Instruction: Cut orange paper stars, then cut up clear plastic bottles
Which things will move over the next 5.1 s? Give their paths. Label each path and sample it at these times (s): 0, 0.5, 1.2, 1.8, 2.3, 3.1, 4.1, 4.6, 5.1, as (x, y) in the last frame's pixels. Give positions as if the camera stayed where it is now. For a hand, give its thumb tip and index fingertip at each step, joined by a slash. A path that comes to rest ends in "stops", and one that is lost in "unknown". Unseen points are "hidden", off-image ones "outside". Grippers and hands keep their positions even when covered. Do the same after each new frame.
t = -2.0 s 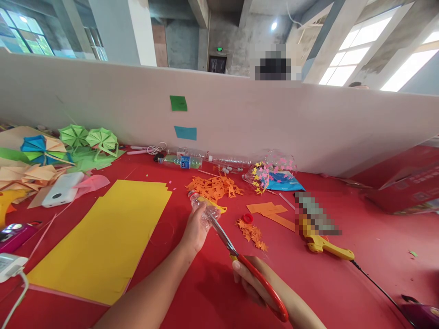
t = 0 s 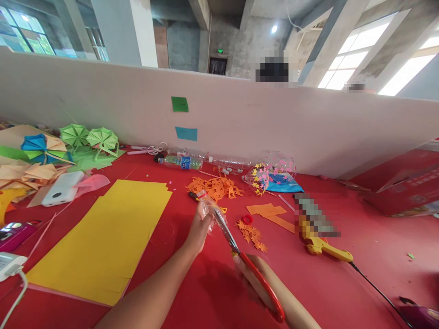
left hand: (214, 209)/(212, 203) (219, 212)/(215, 206) (221, 212)/(216, 206) (223, 217)/(220, 208) (225, 216)/(220, 208) (202, 201)/(208, 201) (204, 203)/(200, 199) stops

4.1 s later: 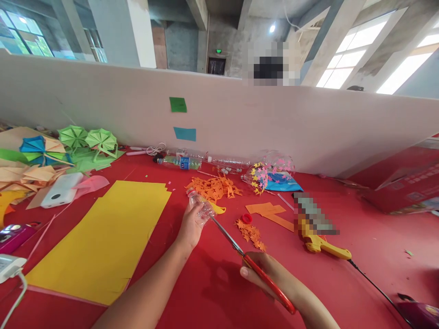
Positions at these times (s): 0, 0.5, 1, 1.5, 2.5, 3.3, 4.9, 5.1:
red and yellow handled scissors: (248, 260) (242, 263) (241, 262) (240, 261) (239, 261) (237, 260) (239, 256) (240, 256)
left hand: (203, 203)/(199, 199) (202, 201)/(200, 200) (203, 201)/(201, 200) (203, 201)/(202, 199) (203, 202)/(201, 200) (204, 201)/(201, 196) (215, 209)/(211, 201) (214, 208)/(210, 201)
right hand: (235, 270)/(256, 278) (229, 270)/(249, 282) (229, 268)/(248, 279) (228, 267)/(246, 280) (227, 265)/(243, 280) (229, 255)/(236, 279) (230, 249)/(237, 275) (229, 250)/(240, 276)

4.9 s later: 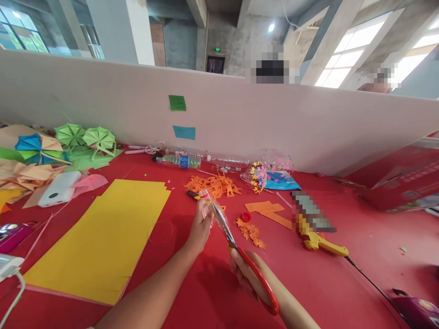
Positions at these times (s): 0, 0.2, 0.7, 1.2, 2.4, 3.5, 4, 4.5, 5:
red and yellow handled scissors: (239, 254) (240, 254) (240, 253) (242, 253) (237, 254) (249, 245) (243, 244) (245, 255) (237, 262)
left hand: (215, 208)/(211, 200) (214, 207)/(210, 199) (215, 208)/(212, 199) (217, 208)/(213, 199) (205, 201)/(200, 194) (206, 201)/(204, 198) (207, 201)/(204, 195) (201, 200)/(200, 199) (202, 202)/(199, 199)
right hand: (230, 247)/(237, 272) (229, 248)/(240, 273) (232, 247)/(239, 272) (230, 249)/(243, 272) (228, 254)/(237, 276) (237, 252)/(247, 264) (241, 250)/(238, 256) (238, 256)/(250, 271) (228, 261)/(240, 280)

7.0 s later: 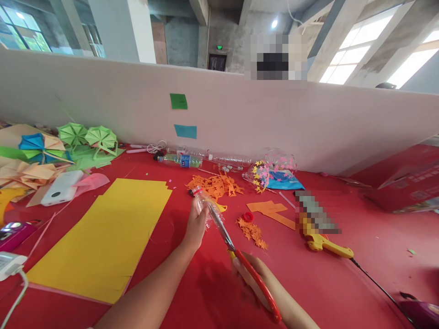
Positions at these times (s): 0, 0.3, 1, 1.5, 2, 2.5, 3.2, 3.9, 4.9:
red and yellow handled scissors: (238, 258) (239, 256) (240, 254) (242, 252) (244, 252) (244, 250) (246, 258) (236, 258) (235, 257)
right hand: (229, 256)/(240, 276) (229, 255)/(242, 274) (234, 250)/(241, 273) (236, 249)/(242, 273) (238, 247)/(243, 273) (236, 252)/(248, 268) (240, 268)/(254, 277) (232, 268)/(240, 277) (227, 256)/(239, 278)

